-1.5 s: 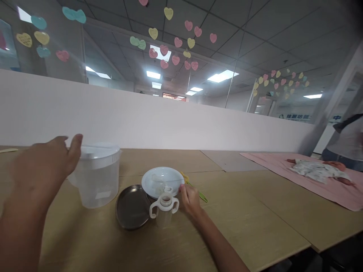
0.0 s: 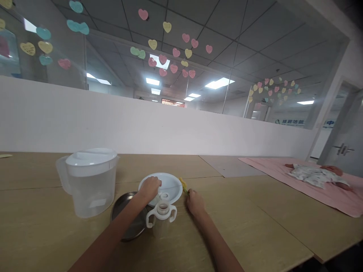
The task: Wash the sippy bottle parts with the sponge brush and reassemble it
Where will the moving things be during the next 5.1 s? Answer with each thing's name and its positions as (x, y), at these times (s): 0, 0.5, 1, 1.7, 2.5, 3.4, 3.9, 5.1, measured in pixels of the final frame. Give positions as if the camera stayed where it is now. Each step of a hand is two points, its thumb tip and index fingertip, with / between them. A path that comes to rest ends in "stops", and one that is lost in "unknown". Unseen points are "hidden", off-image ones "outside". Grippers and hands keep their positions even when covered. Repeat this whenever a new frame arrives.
yellow sponge brush with green handle: (185, 188) (192, 179) (171, 181) (177, 175) (180, 177) (178, 181) (176, 185) (159, 191)
thin straw with white weighted end: hidden (159, 171) (163, 168) (162, 169) (161, 169) (161, 169) (163, 163) (156, 166)
left hand: (155, 186)/(159, 188) (155, 174)/(161, 175) (163, 169)/(163, 166) (166, 170)/(167, 170) (163, 166)/(164, 165) (161, 164)/(165, 162) (160, 159)/(165, 160) (165, 163)/(161, 166)
right hand: (191, 197)/(188, 195) (196, 191)/(193, 188) (181, 192)/(177, 186) (186, 189)/(183, 181) (187, 191)/(184, 182) (184, 192)/(180, 183) (184, 195)/(179, 186) (181, 197)/(177, 190)

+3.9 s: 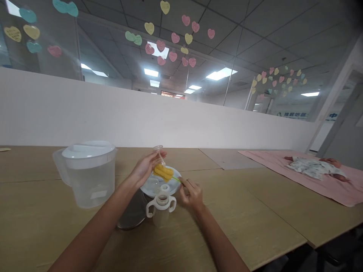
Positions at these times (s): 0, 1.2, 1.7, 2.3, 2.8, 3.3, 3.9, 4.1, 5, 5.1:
thin straw with white weighted end: (161, 156) (146, 160) (143, 158) (123, 190) (118, 205) (116, 206) (112, 209) stops
clear plastic bottle cap: hidden hidden (152, 187) (152, 187) (152, 187) (152, 178) (151, 167) (151, 168) (160, 169) (160, 170)
left hand: (159, 151)/(164, 153) (163, 156)/(159, 159) (155, 152)/(154, 158) (131, 182)/(131, 182) (133, 194)/(127, 193) unknown

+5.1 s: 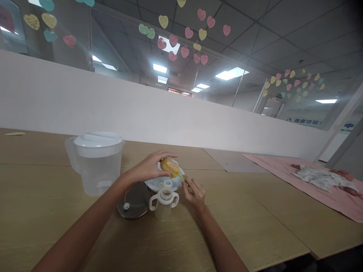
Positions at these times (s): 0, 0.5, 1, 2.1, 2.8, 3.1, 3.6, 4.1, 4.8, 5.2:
yellow sponge brush with green handle: (178, 173) (175, 177) (176, 180) (182, 176) (181, 172) (180, 173) (180, 172) (179, 172) (175, 174) (180, 171)
clear plastic bottle cap: (167, 165) (164, 168) (165, 170) (168, 169) (135, 181) (137, 185) stops
clear silicone bottle nipple: hidden hidden hidden hidden hidden hidden (162, 183) (159, 165) (158, 164) (160, 162)
left hand: (173, 174)/(177, 157) (168, 179)/(174, 164) (166, 180)/(176, 167) (170, 180)/(177, 166) (133, 187)/(139, 178) (138, 189)/(145, 176) (160, 182)/(161, 184) (159, 167)/(159, 169) (159, 162)/(158, 165) (159, 162)/(158, 164)
right hand: (184, 183)/(183, 176) (181, 184)/(182, 183) (179, 186)/(180, 187) (185, 181)/(188, 185) (185, 179)/(188, 182) stops

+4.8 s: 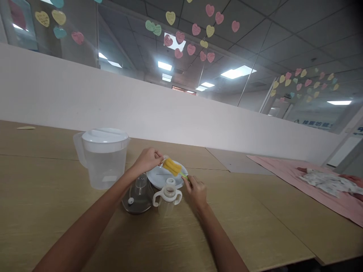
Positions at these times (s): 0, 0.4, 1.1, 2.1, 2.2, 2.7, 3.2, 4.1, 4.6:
yellow sponge brush with green handle: (179, 172) (184, 169) stops
clear silicone bottle nipple: (163, 161) (165, 160) (169, 159) (167, 156) (167, 157) (166, 157) (166, 159) (148, 184) (145, 192)
left hand: (163, 159)/(163, 162) (164, 159)/(163, 161) (168, 157)/(169, 158) (170, 153)/(172, 154) (170, 153)/(172, 154) (168, 153)/(171, 154) (164, 152)/(169, 153) (149, 178)/(151, 180) (152, 176)/(152, 179)

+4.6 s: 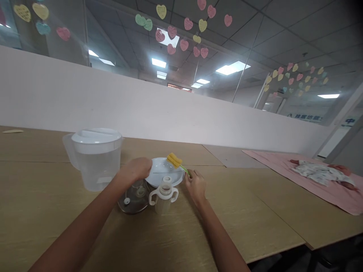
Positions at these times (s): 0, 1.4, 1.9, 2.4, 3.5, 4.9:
white screw collar ring: (167, 180) (170, 154) (162, 154) (168, 154) (167, 152) (158, 154)
left hand: (147, 175)/(147, 179) (168, 158)/(169, 159) (161, 156)/(162, 155) (167, 160)/(170, 148) (166, 159)/(169, 146) (160, 160)/(163, 149)

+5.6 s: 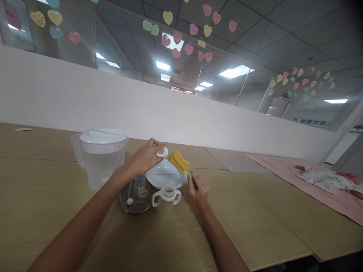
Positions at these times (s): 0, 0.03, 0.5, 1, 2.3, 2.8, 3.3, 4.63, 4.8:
yellow sponge brush with green handle: (185, 168) (186, 168) (184, 168) (186, 166) (186, 167) (197, 158) (191, 156) (192, 164) (189, 176)
clear sippy bottle with white handles: (166, 202) (166, 202) (166, 202) (166, 202) (166, 202) (166, 199) (172, 171) (160, 165) (173, 172)
white screw collar ring: (162, 153) (162, 153) (167, 158) (169, 155) (143, 192) stops
left hand: (165, 157)/(169, 147) (165, 159)/(169, 148) (168, 164)/(175, 150) (170, 161)/(171, 155) (160, 182)/(157, 180) (173, 205)/(173, 190) (174, 175)/(179, 158) (165, 162)/(166, 148) (179, 169)/(175, 154)
right hand: (189, 178)/(188, 173) (189, 178)/(188, 173) (189, 177)/(187, 173) (191, 177)/(189, 174) (192, 178)/(191, 172) (198, 175)/(199, 164) (197, 174)/(194, 169) (199, 173)/(198, 177) (194, 179)/(194, 183)

